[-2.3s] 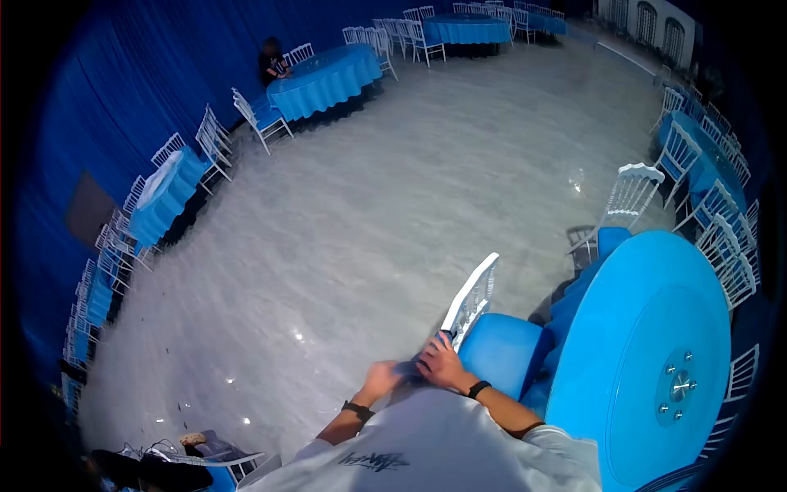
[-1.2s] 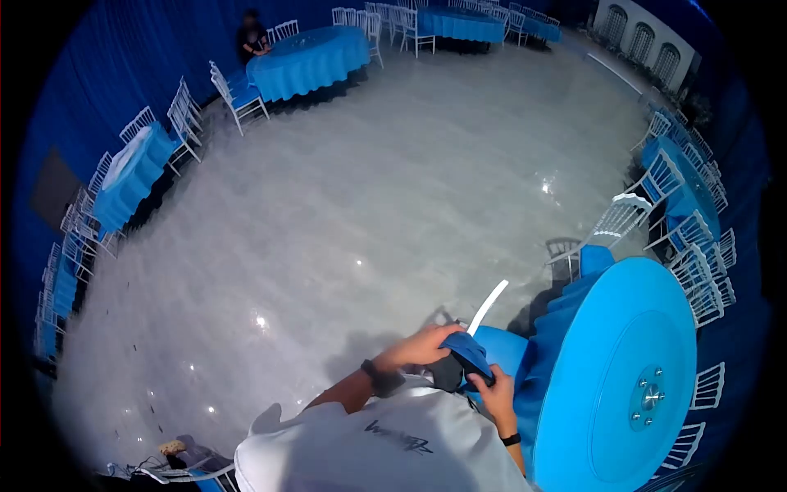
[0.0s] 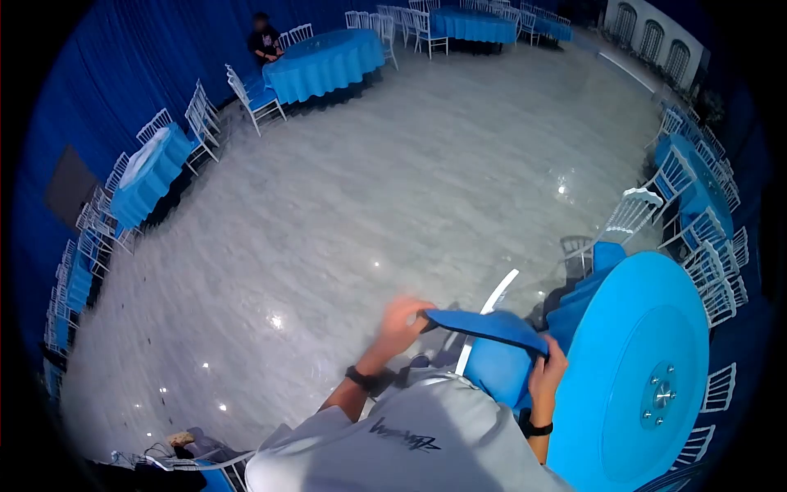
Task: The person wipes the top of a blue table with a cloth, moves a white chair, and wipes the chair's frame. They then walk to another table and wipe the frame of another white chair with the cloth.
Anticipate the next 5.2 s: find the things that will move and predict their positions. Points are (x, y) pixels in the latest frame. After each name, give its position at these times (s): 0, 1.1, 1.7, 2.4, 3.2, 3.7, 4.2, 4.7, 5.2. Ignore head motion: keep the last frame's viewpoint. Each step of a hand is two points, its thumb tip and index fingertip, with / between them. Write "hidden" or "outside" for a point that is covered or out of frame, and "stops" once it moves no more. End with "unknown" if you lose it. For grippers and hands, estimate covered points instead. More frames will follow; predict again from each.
dark gray and blue cloth: (487, 327) (479, 331) (479, 325) (481, 317) (485, 308) (493, 300) (500, 293) (504, 285) (506, 281)
left hand: (422, 313)/(429, 307) (472, 356)/(469, 319) (472, 355)/(472, 330) (481, 344)/(473, 338) (489, 328)/(481, 316) (495, 320)/(487, 306) (501, 308)/(490, 293) (501, 294)/(495, 284) (501, 289)/(495, 282)
right hand: (545, 357)/(545, 335) (467, 370)/(469, 369) (470, 366)/(474, 336) (471, 360)/(470, 342) (478, 344)/(483, 316) (483, 330)/(487, 323) (489, 327)/(493, 315) (495, 315)/(499, 291) (498, 302)/(495, 280)

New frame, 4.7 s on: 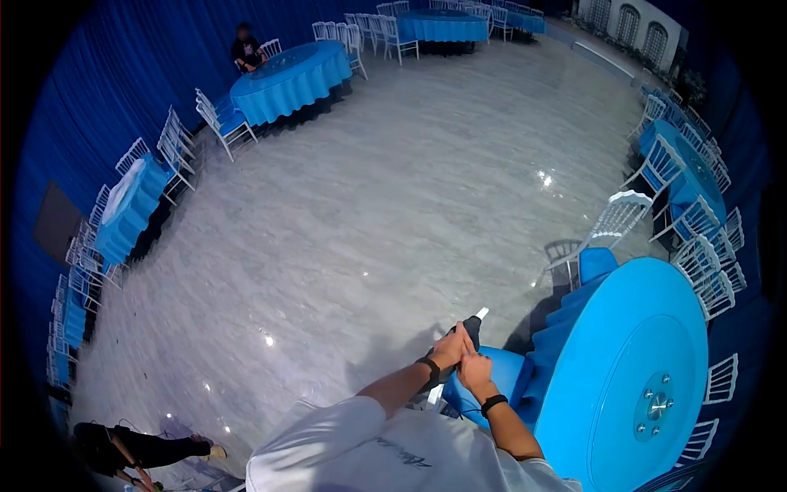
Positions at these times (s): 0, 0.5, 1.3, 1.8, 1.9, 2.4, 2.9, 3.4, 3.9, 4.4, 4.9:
dark gray and blue cloth: (470, 332) (472, 326) (466, 332) (464, 341) (465, 341) (467, 344) (465, 352) (455, 367) (441, 386) (437, 400) (432, 401)
left hand: (467, 341)/(460, 330) (467, 334)/(461, 326) (458, 364)/(453, 339) (454, 369)/(447, 346) (453, 372)/(446, 351) (443, 395)/(437, 376) (441, 405)/(438, 385) (440, 413)/(431, 398) (425, 435)/(426, 423) (427, 441)/(429, 436) (388, 433)/(390, 430)
right hand: (460, 365)/(463, 340) (462, 351)/(458, 328) (474, 338)/(469, 313) (473, 345)/(472, 313) (471, 350)/(468, 320) (457, 378)/(449, 355) (450, 390)/(442, 370) (443, 411)/(432, 394) (433, 433)/(421, 423) (429, 437)/(427, 433) (430, 429)/(420, 416)

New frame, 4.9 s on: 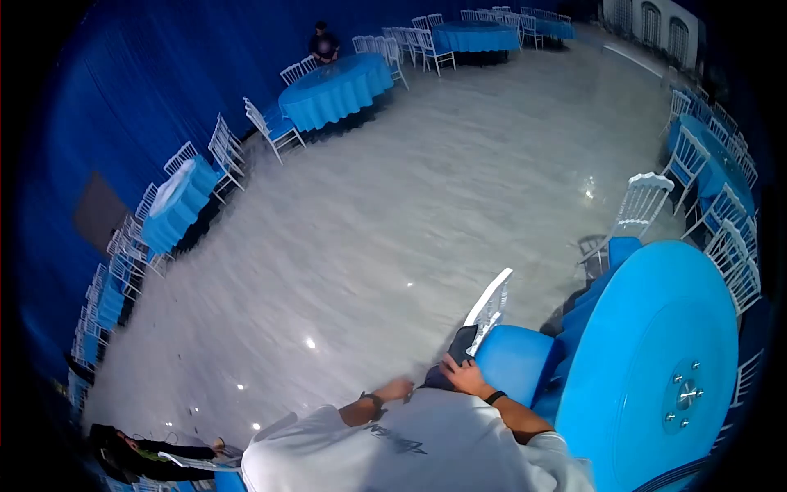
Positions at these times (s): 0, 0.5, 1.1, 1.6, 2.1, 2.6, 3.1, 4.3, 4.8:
dark gray and blue cloth: (456, 351) (460, 349) (462, 350) (460, 350) (461, 347) (459, 352) (461, 344) (473, 322) (479, 309)
left hand: (411, 391)/(414, 389) (387, 401)/(385, 400) (400, 384)/(401, 385) (393, 392)/(393, 392) (428, 353)/(432, 349) (456, 363)/(463, 351) (456, 347)/(465, 348) (474, 321)/(477, 316) (480, 308)/(482, 310)
right hand: (452, 382)/(443, 365) (449, 377)/(445, 371) (449, 378)/(444, 374) (451, 380)/(445, 373) (458, 367)/(454, 340) (460, 368)/(467, 357) (459, 348)/(452, 348) (474, 311)/(471, 315) (481, 297)/(476, 305)

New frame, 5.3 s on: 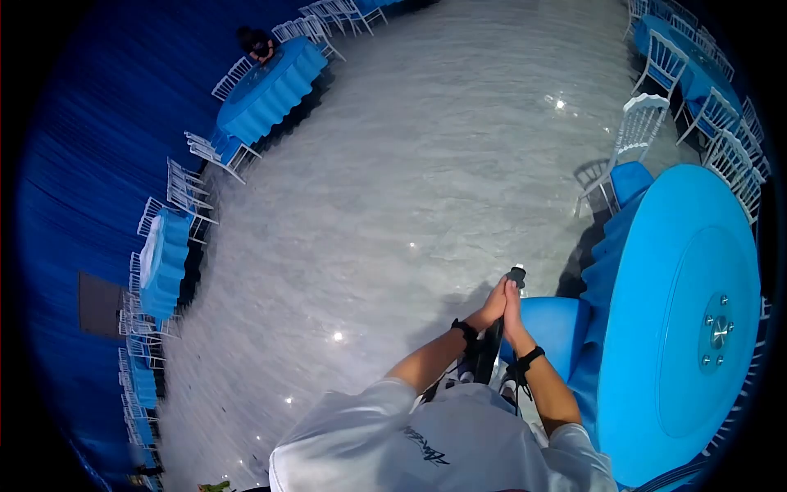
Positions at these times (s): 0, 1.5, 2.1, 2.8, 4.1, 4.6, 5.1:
dark gray and blue cloth: (510, 293) (503, 280) (502, 281) (506, 279) (497, 324) (493, 365) (491, 382)
left hand: (514, 284)/(515, 283) (505, 309)/(492, 294) (506, 309)/(493, 292) (506, 308)/(493, 290) (501, 355)/(488, 344) (493, 389)/(486, 376) (493, 400)/(479, 391)
right hand: (505, 281)/(500, 283) (512, 262)/(513, 265) (513, 262)/(513, 264) (517, 257)/(515, 256) (503, 353)/(491, 335) (506, 387)/(497, 371) (494, 394)/(495, 390)

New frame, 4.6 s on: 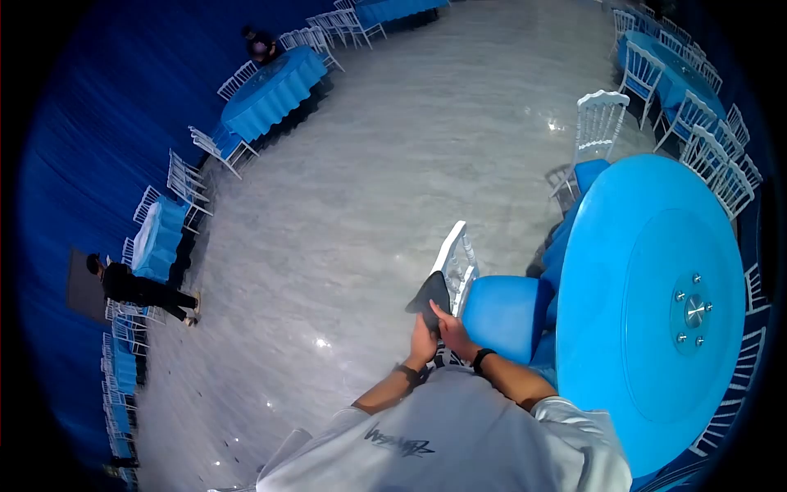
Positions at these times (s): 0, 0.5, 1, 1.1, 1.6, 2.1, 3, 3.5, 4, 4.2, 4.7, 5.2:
dark gray and blue cloth: (430, 299) (433, 323) (430, 332) (430, 331) (429, 337) (473, 308) (483, 293) (461, 247) (462, 248) (460, 257) stops
left hand: (434, 328)/(427, 313) (435, 342)/(422, 331) (431, 345)/(423, 342) (430, 346)/(423, 341) (422, 352)/(420, 344) (437, 329)/(438, 311) (446, 265)/(436, 263) stops
right hand: (442, 320)/(433, 301) (436, 334)/(438, 333) (429, 342)/(435, 347) (430, 342)/(434, 349) (435, 347)/(441, 350) (507, 298)/(502, 296) (487, 283)/(484, 278) (452, 255)/(454, 253) (453, 250)/(453, 248) (454, 253)/(453, 251) (469, 241)/(461, 244) (461, 253)/(457, 251)

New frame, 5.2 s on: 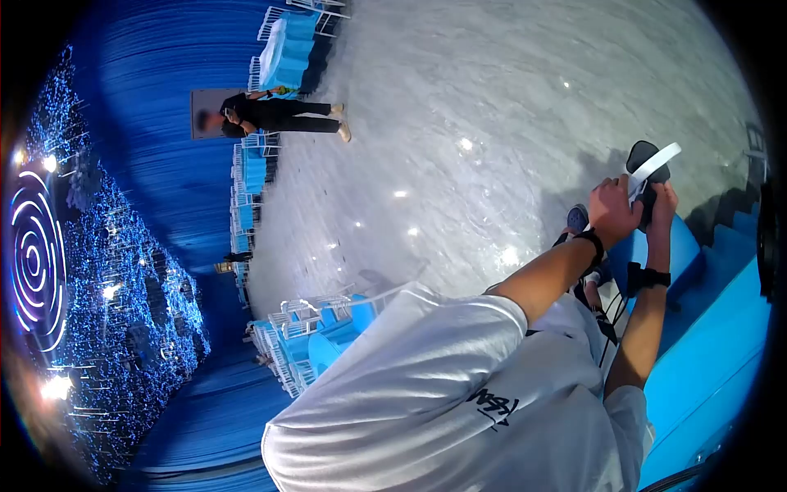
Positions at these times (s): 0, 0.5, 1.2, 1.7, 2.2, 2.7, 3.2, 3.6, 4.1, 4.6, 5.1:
dark gray and blue cloth: (647, 178) (644, 190) (637, 196) (628, 209) (621, 204) (613, 199) (605, 194) (590, 196) (573, 197) hidden hidden
left hand: (635, 204)/(625, 185) (637, 203)/(627, 187) (635, 202)/(627, 189) (633, 196)/(624, 186) (630, 183)/(619, 169) (625, 173)/(613, 163) (615, 158)/(609, 149) (598, 119)/(585, 113) (583, 123)/(575, 124) (573, 169)/(558, 159) (573, 166)/(556, 159)
right hand: (654, 183)/(651, 176) (640, 198)/(635, 190) (631, 203)/(625, 200) (614, 221)/(613, 216) (625, 201)/(616, 192) (599, 214)/(598, 206) (587, 199)/(590, 203) (570, 170)/(567, 167) (584, 176)/(584, 182) (582, 180)/(580, 186) (578, 175)/(570, 180)

